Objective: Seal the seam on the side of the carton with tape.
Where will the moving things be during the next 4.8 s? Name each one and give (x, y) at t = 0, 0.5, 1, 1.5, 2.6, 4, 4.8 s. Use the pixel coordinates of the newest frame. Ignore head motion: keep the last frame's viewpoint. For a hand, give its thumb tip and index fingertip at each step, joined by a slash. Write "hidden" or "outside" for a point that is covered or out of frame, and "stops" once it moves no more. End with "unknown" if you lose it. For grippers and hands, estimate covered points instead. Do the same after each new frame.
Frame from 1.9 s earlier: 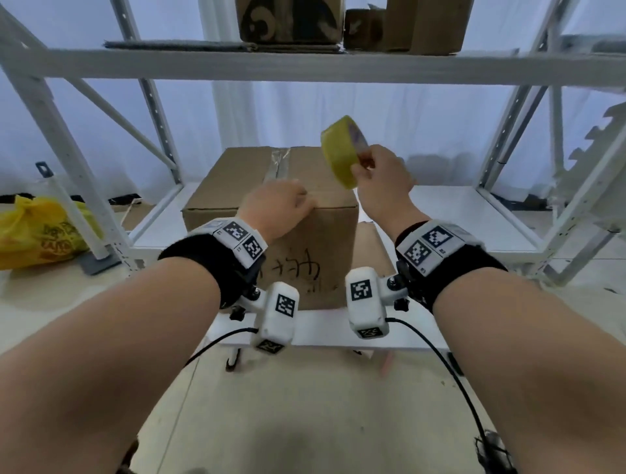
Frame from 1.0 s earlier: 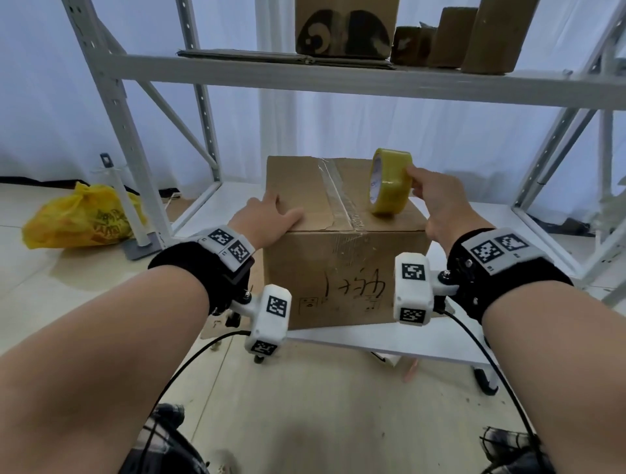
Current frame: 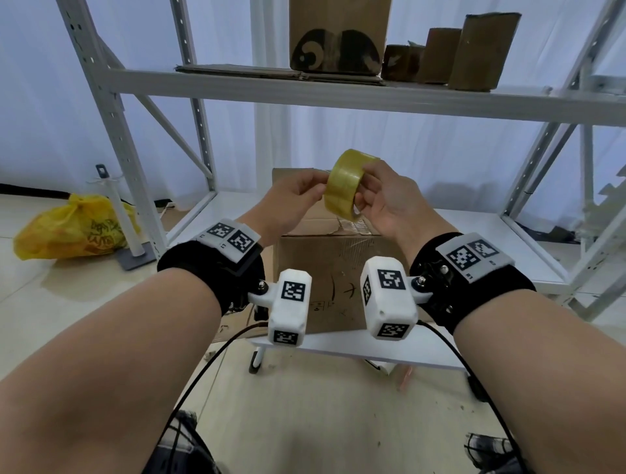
yellowish packing tape roll: (350, 184) (349, 168) (351, 171) (338, 200) (345, 203) (367, 229) (374, 226)
left hand: (321, 187)/(336, 178) (317, 185)/(323, 204) (331, 184)/(325, 190) (343, 189)/(347, 189) (326, 161)/(317, 167) (342, 204)/(341, 206) (345, 206)/(356, 206)
right hand: (360, 166)/(357, 168) (347, 175)/(359, 173) (348, 175)/(359, 174) (359, 166)/(358, 168) (347, 166)/(343, 182) (365, 178)/(368, 192) (373, 174)/(377, 192)

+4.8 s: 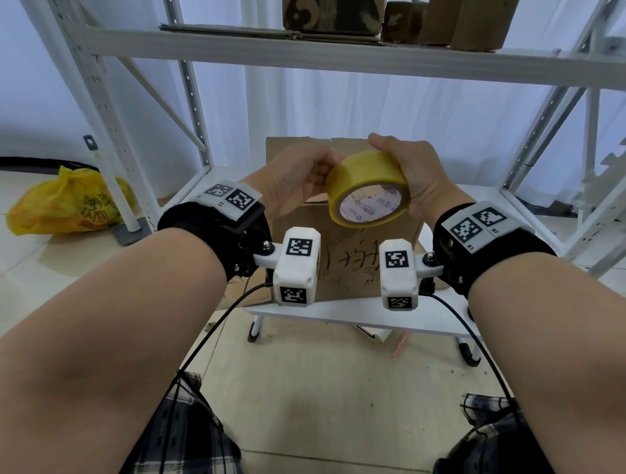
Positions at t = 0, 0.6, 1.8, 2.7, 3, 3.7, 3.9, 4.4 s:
yellowish packing tape roll: (368, 190) (367, 194) (358, 164) (353, 156) (352, 154) (356, 155) (354, 159) (351, 166)
left hand: (338, 170)/(349, 169) (331, 187)/(360, 175) (336, 165)/(333, 164) (325, 162)/(330, 165) (320, 165)/(320, 171) (327, 154)/(322, 170) (329, 166)/(315, 170) (327, 168)/(321, 172)
right hand: (367, 135)/(372, 154) (369, 139)/(371, 152) (354, 177)/(357, 181) (339, 173)/(335, 167) (347, 169)/(336, 157) (350, 171)/(341, 170) (350, 175)/(341, 172) (348, 180)/(338, 173)

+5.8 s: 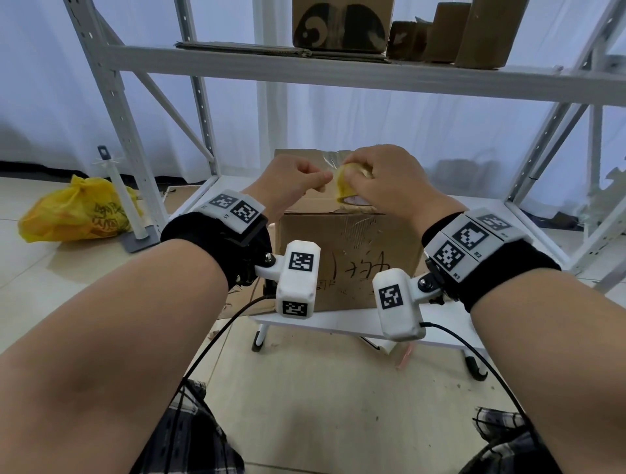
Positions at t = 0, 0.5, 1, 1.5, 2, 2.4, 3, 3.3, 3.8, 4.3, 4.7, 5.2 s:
yellowish packing tape roll: (353, 185) (360, 207) (340, 204) (367, 214) (351, 206) (362, 212) (349, 208) (331, 211) (324, 216) (327, 217) (346, 208) (320, 215)
left hand: (333, 171)/(326, 185) (311, 167)/(306, 179) (277, 169)/(273, 183) (260, 191)/(261, 205) (263, 189)/(248, 207) (268, 176)/(253, 196) (273, 185)/(257, 206) (265, 196)/(250, 213) (266, 199)/(253, 213) (258, 201)/(243, 218) (261, 195)/(249, 214) (257, 196)/(244, 214)
right hand: (347, 167)/(340, 164) (338, 165)/(346, 166) (322, 152)/(331, 176) (320, 173)/(341, 178) (311, 181)/(322, 181) (314, 181)/(353, 183) (300, 182)/(330, 174) (296, 190)/(313, 185) (300, 186)/(311, 188) (293, 183)/(306, 184) (305, 184)/(333, 180) (292, 202)/(309, 191)

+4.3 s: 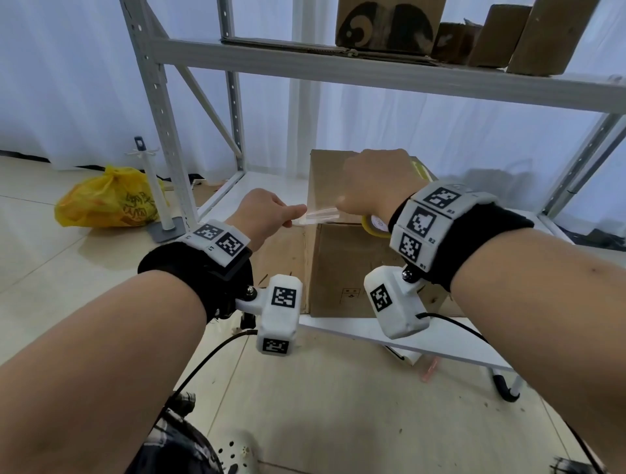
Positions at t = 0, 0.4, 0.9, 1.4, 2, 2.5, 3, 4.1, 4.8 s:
yellowish packing tape roll: (378, 224) (401, 216) (369, 221) (371, 220) (369, 221) (404, 170) (367, 222) (388, 211) (387, 209)
left hand: (306, 203)/(291, 219) (311, 198)/(297, 216) (306, 198)/(291, 215) (308, 202)/(294, 219) (307, 201)/(294, 216) (305, 211)/(292, 226) (313, 224)/(300, 244) (316, 229)/(311, 252) (315, 239)/(315, 239)
right hand: (345, 187)/(358, 189) (358, 188)/(390, 186) (340, 206)/(360, 196) (341, 204)/(365, 192) (346, 205)/(366, 196) (344, 205)/(355, 195) (347, 205)/(358, 198) (366, 166)/(376, 162) (364, 169)/(375, 162)

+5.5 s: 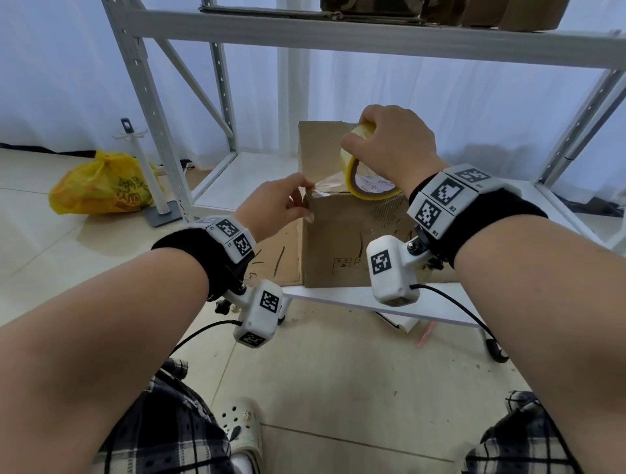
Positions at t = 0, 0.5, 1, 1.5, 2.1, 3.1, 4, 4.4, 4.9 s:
yellowish packing tape roll: (371, 174) (371, 174) (372, 175) (367, 167) (385, 184) (399, 189) (402, 180) (396, 169) (409, 179)
left hand: (311, 212)/(314, 187) (314, 201)/(314, 172) (310, 196)/(311, 193) (310, 196)/(310, 196) (310, 197)/(310, 202) (318, 200)/(329, 175) (338, 193)/(346, 170) (335, 192)/(340, 164) (349, 197)/(365, 170)
right hand: (345, 133)/(358, 126) (346, 131)/(358, 124) (347, 132)/(359, 127) (344, 124)/(356, 123) (349, 153)/(368, 150) (366, 157)/(384, 157) (364, 156)/(397, 132) (358, 152)/(385, 123) (368, 165)/(395, 140)

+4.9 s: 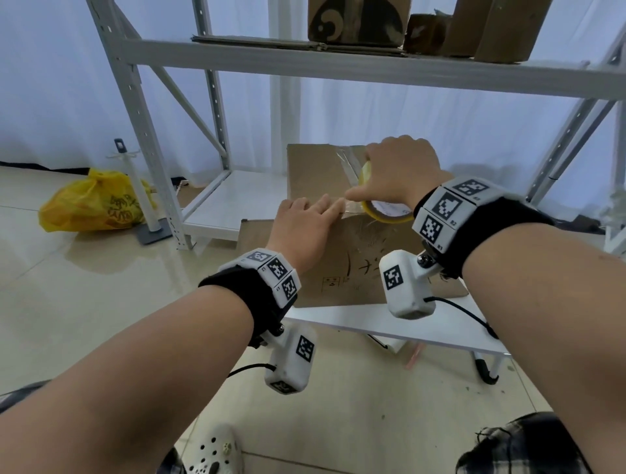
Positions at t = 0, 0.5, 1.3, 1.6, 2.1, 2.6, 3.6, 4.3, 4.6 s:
yellowish packing tape roll: (385, 202) (387, 192) (365, 181) (360, 187) (379, 189) (378, 185) (384, 193) (388, 192) (393, 182)
left hand: (328, 219)/(344, 193) (321, 220)/(317, 214) (310, 214)/(321, 189) (315, 212)/(327, 196) (315, 212)/(327, 202) (325, 210)/(333, 195) (363, 232)/(359, 190) (305, 209)/(311, 201) (306, 210)/(312, 203)
right hand: (345, 189)/(372, 165) (358, 168)/(382, 149) (358, 144)/(362, 150) (338, 146)/(360, 152) (360, 156)/(386, 146) (359, 153)/(384, 143) (357, 174)/(382, 151) (364, 173)/(393, 155) (370, 159)/(401, 140)

